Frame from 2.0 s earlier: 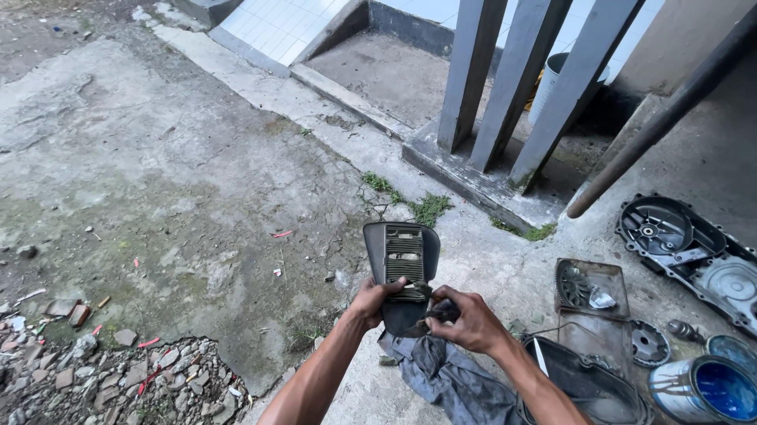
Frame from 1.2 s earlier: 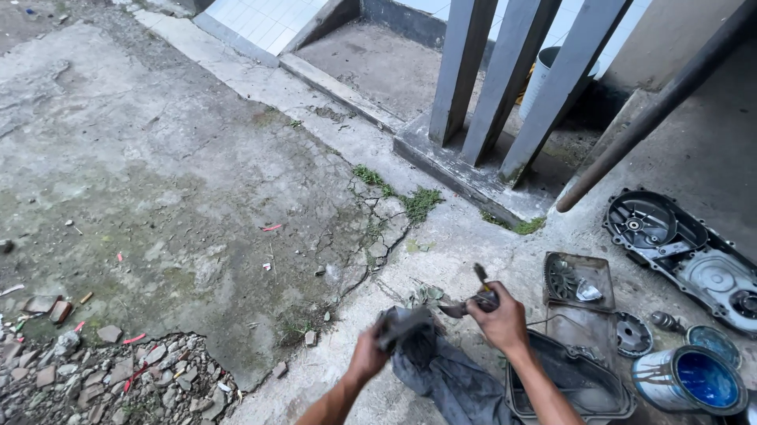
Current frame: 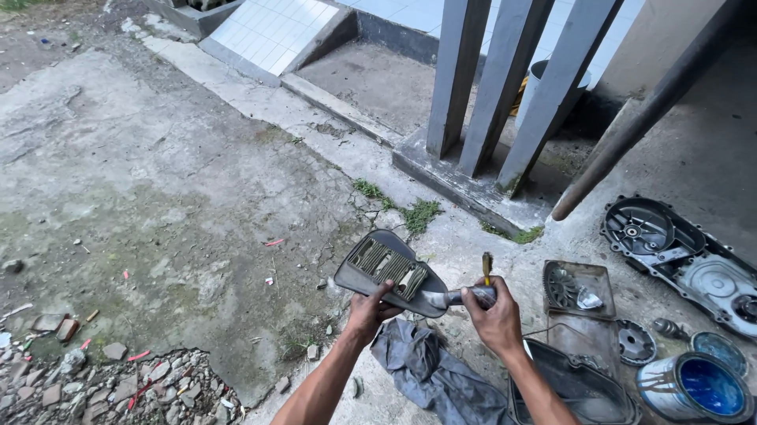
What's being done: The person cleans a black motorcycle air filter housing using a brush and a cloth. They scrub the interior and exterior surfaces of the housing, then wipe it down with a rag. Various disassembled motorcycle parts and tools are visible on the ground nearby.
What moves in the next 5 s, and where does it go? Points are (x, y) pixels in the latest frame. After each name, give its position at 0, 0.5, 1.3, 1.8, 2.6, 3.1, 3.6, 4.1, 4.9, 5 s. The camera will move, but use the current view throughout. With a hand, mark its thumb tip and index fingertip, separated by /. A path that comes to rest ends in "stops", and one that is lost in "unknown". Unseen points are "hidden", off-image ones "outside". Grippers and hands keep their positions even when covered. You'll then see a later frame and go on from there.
black pleated air filter: (388, 274) (384, 277) (383, 284) (386, 291) (387, 274) (392, 273) (409, 275) (362, 294) (341, 307) (341, 303)
dark-handled scraper knife: (462, 296) (450, 304) (454, 295) (448, 301) (448, 307) (445, 308) (452, 306) (464, 323) (443, 324) (446, 322)
yellow utility knife: (487, 281) (475, 301) (479, 298) (472, 280) (459, 289) (468, 312) (476, 321) (488, 325) (463, 323) (466, 322)
left hand: (389, 286)/(396, 290) (385, 288)/(390, 295) (384, 289)/(387, 295) (383, 292)/(389, 301) (364, 277)/(380, 282) (364, 280)/(389, 292) (386, 299)/(404, 283) (365, 324)/(364, 320) (360, 343)/(334, 323) (360, 336)/(336, 319)
right hand: (464, 291)/(476, 291) (452, 297)/(464, 299) (457, 289)/(471, 288) (451, 293)/(462, 292) (438, 305)/(450, 296) (448, 302)/(459, 301) (471, 303)/(469, 305) (472, 313)/(475, 309) (448, 315)/(452, 314) (452, 315)/(455, 312)

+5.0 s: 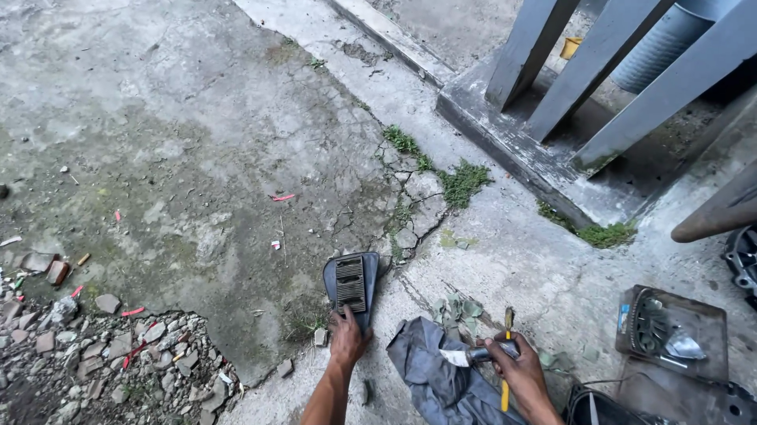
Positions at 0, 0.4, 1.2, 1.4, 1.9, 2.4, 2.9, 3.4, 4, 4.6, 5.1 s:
black pleated air filter: (351, 287) (355, 293) (445, 394) (440, 393) (444, 398) (446, 395) (447, 396) (435, 391) (419, 391) (407, 356) (426, 378)
dark-handled scraper knife: (479, 353) (510, 366) (543, 374) (537, 379) (494, 362) (506, 357) (504, 363) (509, 378) (502, 367) (530, 385) outside
yellow utility knife: (506, 359) (538, 388) (547, 395) (544, 400) (507, 375) (516, 368) (517, 380) (523, 387) (511, 380) (534, 420) outside
left hand: (370, 328)/(344, 304) (344, 317)/(353, 316) (408, 365)/(404, 355) (394, 352)/(397, 346) (411, 351)/(414, 350) (408, 346)/(410, 347) (413, 349)/(413, 350) (392, 356)/(394, 353) (373, 364)/(373, 361) (350, 332)/(354, 325) (372, 319)/(387, 320)
right hand: (488, 346)/(492, 341) (526, 361)/(515, 358) (539, 373)/(533, 370) (531, 381)/(523, 385) (474, 370)/(477, 360) (507, 374)/(509, 370) (496, 370)/(496, 356) (504, 385)/(502, 373) (493, 376)/(496, 374) (516, 387)/(519, 379) outside

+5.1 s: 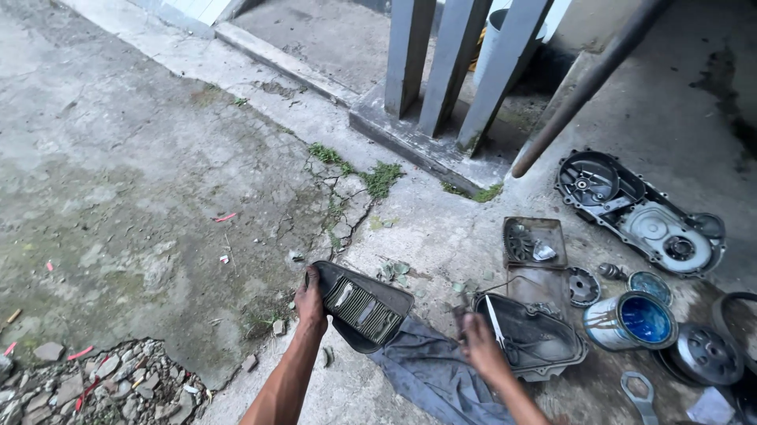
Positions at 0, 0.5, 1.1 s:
black pleated air filter: (360, 307) (380, 306) (384, 306)
dark-handled scraper knife: (461, 323) (512, 334) (535, 308)
yellow utility knife: (482, 327) (525, 338) (530, 356)
left hand: (309, 269)/(323, 275) (337, 261)/(348, 268) (348, 258)/(350, 269)
right hand: (467, 316)/(457, 325) (515, 341)/(524, 332) (545, 330)/(549, 312)

